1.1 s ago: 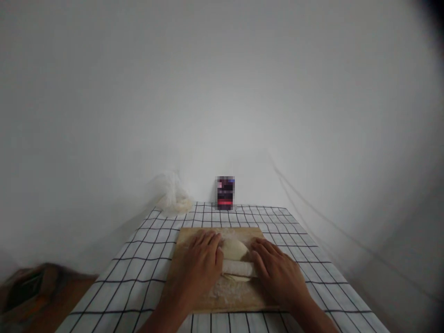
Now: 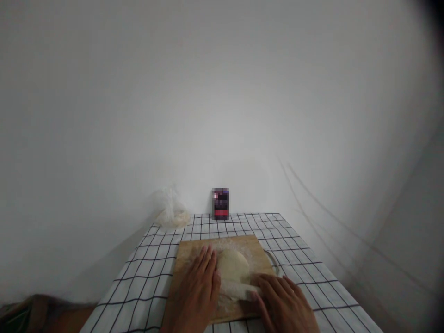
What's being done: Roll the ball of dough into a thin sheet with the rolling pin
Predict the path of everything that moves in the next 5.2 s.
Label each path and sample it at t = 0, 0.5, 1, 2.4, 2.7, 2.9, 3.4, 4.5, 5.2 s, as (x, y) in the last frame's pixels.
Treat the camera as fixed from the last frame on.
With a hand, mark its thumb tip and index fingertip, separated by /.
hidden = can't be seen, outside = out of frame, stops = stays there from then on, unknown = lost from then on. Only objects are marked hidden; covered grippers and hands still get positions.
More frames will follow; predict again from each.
floured wooden rolling pin: (235, 290) (237, 300) (225, 266) (231, 268) (234, 277) (235, 280) (232, 265) stops
flattened round of dough: (232, 266) (232, 270) (221, 272) (225, 265) (226, 265) (226, 267) (225, 265) stops
left hand: (216, 276)/(218, 253) (230, 261)/(228, 248) (214, 245)/(217, 242) (216, 256)/(214, 239) (219, 265)/(219, 246) (220, 266)/(220, 248) (218, 258)/(217, 241) (220, 257)/(217, 239) (223, 258)/(218, 240)
right hand: (254, 294)/(253, 284) (260, 297)/(262, 298) (236, 253)/(247, 260) (241, 249)/(236, 244) (249, 271)/(242, 259) (249, 274)/(243, 259) (238, 245)/(234, 240) (241, 246)/(236, 241) (243, 250)/(239, 248)

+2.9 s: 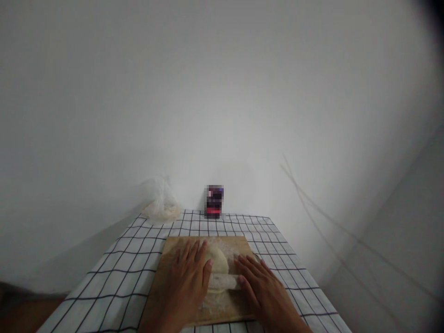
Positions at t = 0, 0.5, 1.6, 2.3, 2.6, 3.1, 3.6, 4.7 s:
floured wooden rolling pin: (223, 282) (220, 266) (218, 266) (220, 267) (219, 265) (216, 270) (212, 270) (214, 267)
flattened round of dough: (214, 268) (213, 266) (213, 263) stops
left hand: (208, 267)/(209, 248) (207, 258)/(208, 240) (209, 257)/(207, 238) (212, 259)/(208, 239) (210, 256)/(208, 238) (206, 224)/(207, 222) (208, 192)/(206, 190) (192, 257)/(201, 249)
right hand: (238, 277)/(232, 261) (228, 246)/(224, 240) (231, 247)/(226, 242) (234, 252)/(229, 249) (234, 246)/(230, 249) (228, 270)/(231, 257) (229, 274)/(231, 257) (230, 244)/(234, 256)

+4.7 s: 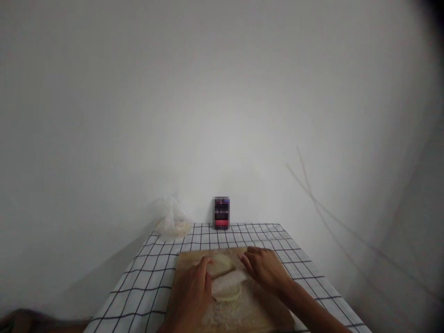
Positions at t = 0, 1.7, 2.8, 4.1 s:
floured wooden rolling pin: (228, 280) (230, 270) (231, 271) (232, 288)
left hand: (205, 272)/(213, 263) (212, 264)/(214, 252) (213, 266)/(216, 252) unknown
right hand: (240, 255)/(246, 268) (242, 248)/(237, 246) (240, 249)/(236, 246) (248, 279)/(244, 269)

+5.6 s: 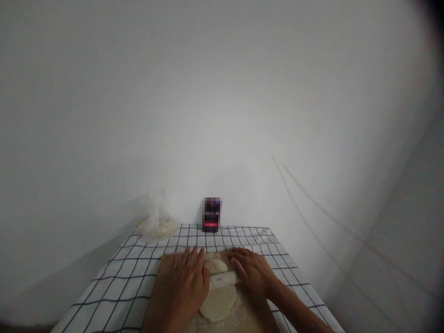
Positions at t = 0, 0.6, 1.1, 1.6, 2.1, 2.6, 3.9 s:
floured wooden rolling pin: (221, 279) (223, 294) (221, 275) (226, 294) (222, 281) (220, 285) (223, 299)
left hand: (201, 270)/(206, 254) (206, 287)/(213, 264) (204, 264)/(208, 249) (211, 287)/(212, 261) (207, 271)/(210, 257) (206, 264)/(207, 262) (203, 295)/(211, 269)
right hand: (234, 260)/(228, 257) (240, 289)/(234, 274) (229, 255)/(223, 251) (242, 289)/(237, 273) (233, 261)/(229, 259) unknown

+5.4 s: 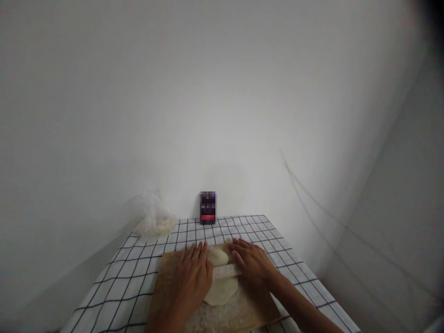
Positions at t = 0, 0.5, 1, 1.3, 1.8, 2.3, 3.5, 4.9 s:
floured wooden rolling pin: (224, 271) (226, 291) (223, 280) (221, 269) (223, 293) (221, 278) (215, 311) (212, 270)
flattened round of dough: (219, 277) (219, 277) (218, 276) (217, 275) (219, 276) (217, 278) (216, 277) (209, 282)
left hand: (206, 265)/(209, 248) (210, 293)/(214, 265) (209, 280)/(211, 255) (203, 266)/(207, 251) (208, 296)/(212, 264) (209, 272)/(210, 252) (219, 260)/(214, 245) (198, 261)/(202, 253)
right hand: (234, 253)/(228, 246) (242, 289)/(236, 270) (235, 263)/(230, 252) (229, 247)/(225, 242) (238, 292)/(232, 270) (232, 261)/(226, 247) (233, 322)/(236, 304) (223, 268)/(230, 265)

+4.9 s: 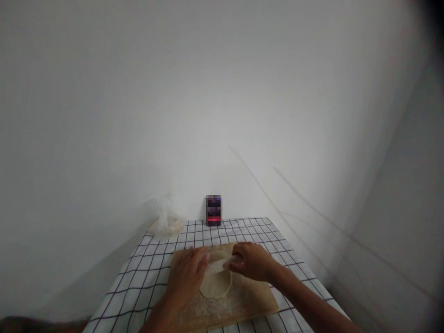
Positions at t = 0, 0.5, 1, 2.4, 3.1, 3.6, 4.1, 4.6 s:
floured wooden rolling pin: (219, 265) (221, 269) (223, 280) (222, 275) (226, 289) (222, 269) (226, 285) (224, 268)
left hand: (206, 257)/(209, 250) (208, 258)/(208, 246) (209, 270)/(210, 252) (209, 266)/(208, 250) (212, 288)/(214, 264) (207, 257)/(208, 247) (214, 290)/(216, 263) (211, 260)/(214, 245)
right hand: (229, 263)/(235, 262) (236, 253)/(230, 244) (240, 275)/(233, 262) (231, 255)/(226, 250) (242, 287)/(237, 267) (231, 250)/(227, 242) (242, 281)/(237, 265) (233, 248)/(229, 246)

